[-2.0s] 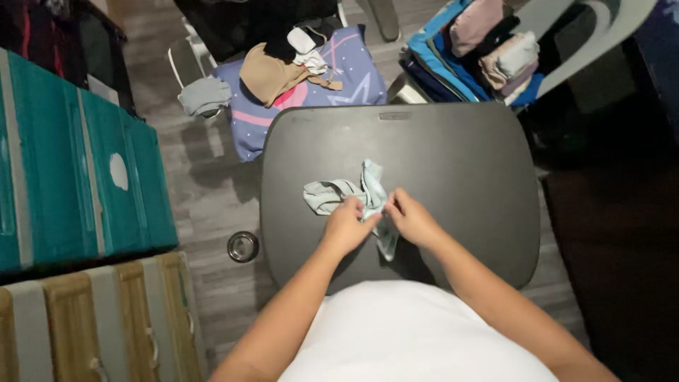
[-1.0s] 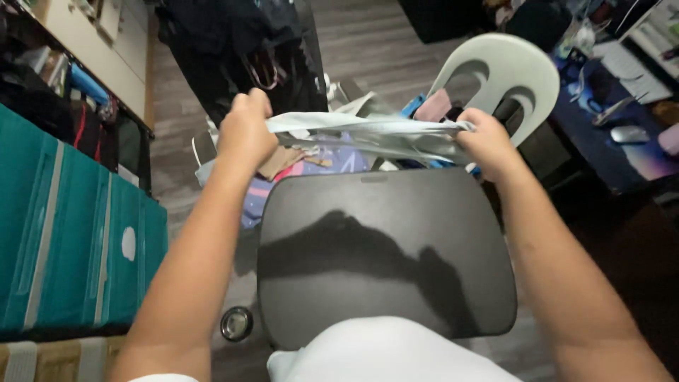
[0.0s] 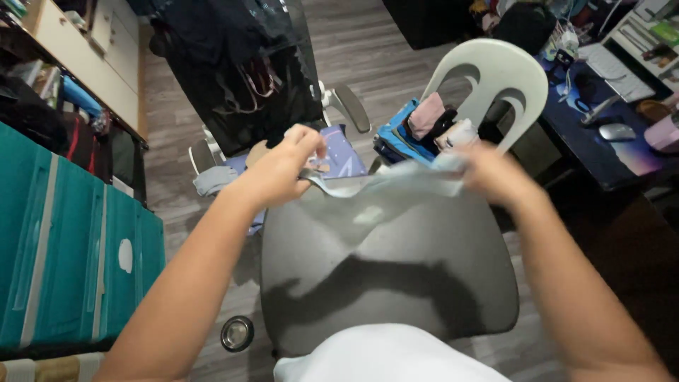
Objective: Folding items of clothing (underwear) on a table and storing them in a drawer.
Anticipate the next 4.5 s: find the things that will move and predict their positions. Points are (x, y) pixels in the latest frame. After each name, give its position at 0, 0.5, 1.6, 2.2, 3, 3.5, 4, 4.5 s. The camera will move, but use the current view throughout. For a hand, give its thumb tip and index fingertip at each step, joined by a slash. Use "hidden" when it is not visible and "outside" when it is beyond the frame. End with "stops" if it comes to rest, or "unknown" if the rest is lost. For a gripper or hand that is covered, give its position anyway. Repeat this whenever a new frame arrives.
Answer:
pale mint underwear with light blue waistband: (377, 199) (365, 186) (377, 200) (383, 183) (380, 170) (386, 277) (392, 267) (403, 271)
left hand: (313, 186)/(325, 159) (257, 187)/(269, 169) (260, 195)/(275, 200) (258, 179)/(263, 178) (264, 166)/(258, 146) (297, 247)/(296, 250) (324, 236)/(314, 241) (412, 278)/(419, 253)
right hand: (459, 174)/(455, 159) (471, 155)/(473, 159) (496, 169)/(482, 176) (506, 161)/(514, 170) (509, 131)/(515, 124) (486, 244)/(484, 247) (458, 225)/(463, 225) (417, 312)/(431, 316)

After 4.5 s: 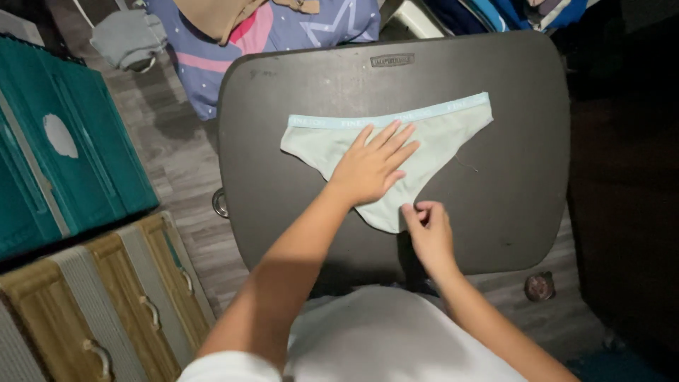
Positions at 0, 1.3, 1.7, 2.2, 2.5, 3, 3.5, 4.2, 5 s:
pale mint underwear with light blue waistband: (390, 159) (397, 156) (395, 157) (395, 161) (397, 165) (393, 162) (394, 164) (403, 167) (379, 176)
left hand: (402, 171)/(413, 136) (353, 142)/(333, 103) (298, 131)/(288, 134) (380, 129)/(367, 128) (385, 145)/(378, 134) (361, 136)/(360, 121) (378, 148)/(381, 123) (397, 172)/(394, 124) (357, 136)/(354, 121)
right hand: (405, 206)/(420, 207) (373, 170)/(385, 140) (351, 170)/(375, 126) (389, 141)/(395, 118) (400, 127)/(398, 126) (404, 128)/(413, 119) (403, 130)/(412, 122) (456, 121)/(468, 120) (384, 151)/(389, 135)

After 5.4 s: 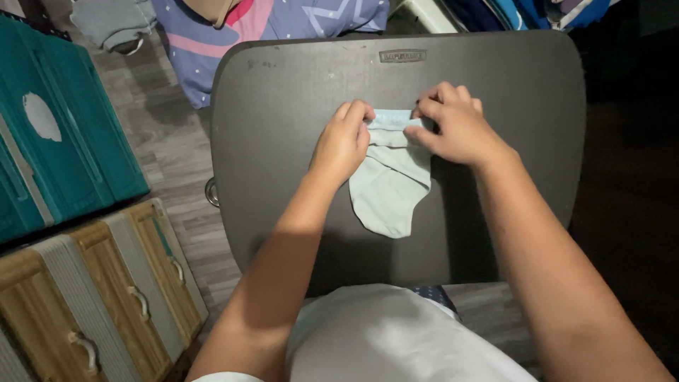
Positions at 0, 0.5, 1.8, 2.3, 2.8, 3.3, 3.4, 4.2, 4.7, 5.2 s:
pale mint underwear with light blue waistband: (389, 170) (385, 172) (392, 180) (402, 171) (396, 176) (389, 176) (389, 174) (386, 192) (380, 194) (374, 195)
left hand: (362, 126)/(367, 115) (370, 130)/(366, 107) (391, 153)/(404, 121) (390, 183)/(409, 135) (386, 190)/(406, 136) (382, 161)/(377, 114) (373, 144)/(347, 99) (361, 178)/(370, 170) (362, 188)/(358, 172) (368, 197)/(375, 189)
right hand: (411, 139)/(416, 121) (400, 127)/(415, 119) (403, 123)/(409, 109) (388, 264)/(383, 226) (382, 243)/(395, 246) (410, 157)/(431, 148) (415, 137)/(441, 114) (424, 179)/(411, 168) (395, 194)/(402, 173) (394, 187)/(394, 172)

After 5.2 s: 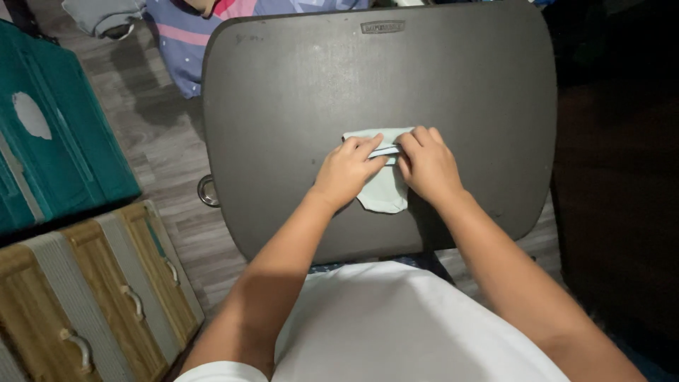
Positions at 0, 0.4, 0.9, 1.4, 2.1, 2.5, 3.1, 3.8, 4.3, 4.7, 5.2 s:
pale mint underwear with light blue waistband: (382, 168) (388, 167) (386, 155) (380, 149) (385, 150) (385, 148) (388, 139) (384, 141) (394, 131) (396, 122) (394, 123)
left hand: (376, 168)/(383, 160) (375, 162)/(384, 159) (375, 166)/(378, 162) (375, 164)/(384, 150) (366, 155)/(368, 140) (370, 151)/(369, 143) (372, 143)/(372, 129) (369, 142)/(369, 132) (378, 140)/(378, 124) (385, 133)/(386, 119) (383, 135)/(384, 119)
right hand: (401, 159)/(400, 144) (389, 213)/(382, 196) (395, 170)/(384, 158) (393, 147)/(402, 132) (401, 159)/(405, 151) (396, 160)/(404, 152) (401, 154)/(408, 148) (397, 158)/(401, 145) (388, 169)/(383, 152) (363, 168)/(374, 134) (371, 168)/(381, 141)

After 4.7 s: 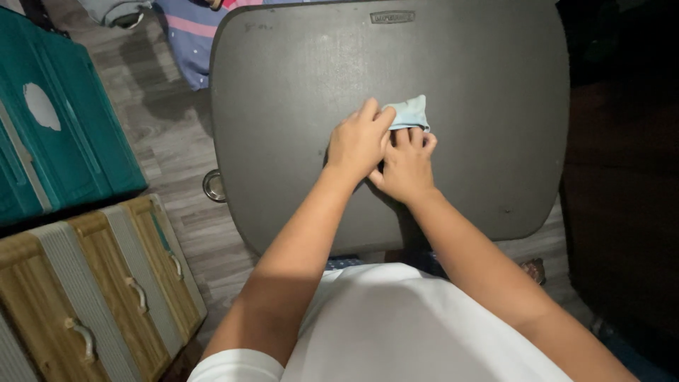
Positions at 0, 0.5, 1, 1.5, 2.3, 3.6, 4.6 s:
pale mint underwear with light blue waistband: (398, 118) (396, 119) (392, 132) (387, 135) (384, 144) (378, 151) (354, 139)
left hand: (387, 129)/(389, 115) (384, 130)/(386, 115) (374, 149)/(383, 132) (370, 149)/(375, 132) (363, 148)/(378, 132) (357, 178)/(364, 152) (344, 148)/(331, 130)
right hand: (364, 164)/(376, 130) (371, 164)/(383, 138) (369, 165)/(373, 145) (400, 140)/(405, 111) (402, 150)/(403, 130) (400, 178)/(398, 146) (363, 133)/(382, 98)

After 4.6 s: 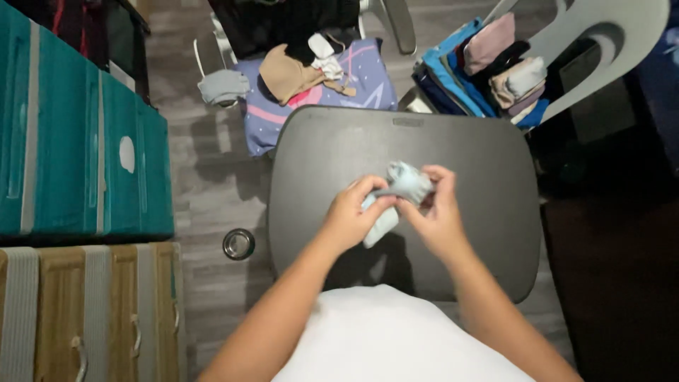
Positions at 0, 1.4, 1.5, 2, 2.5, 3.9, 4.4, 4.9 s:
pale mint underwear with light blue waistband: (397, 196) (394, 227) (396, 225) (401, 214) (396, 215) (521, 114) (551, 68) (545, 61)
left hand: (391, 200)/(383, 187) (381, 200)/(371, 191) (387, 201)/(369, 190) (383, 178)/(377, 178) (373, 166)/(362, 187) (479, 110)/(473, 101) (466, 101)/(458, 87) (465, 104)/(456, 92)
right hand: (403, 194)/(420, 175) (411, 231)/(405, 238) (413, 223)/(406, 230) (420, 214)/(415, 222) (441, 180)/(420, 204) (529, 111)/(525, 106) (562, 63)/(560, 61) (558, 59)/(575, 65)

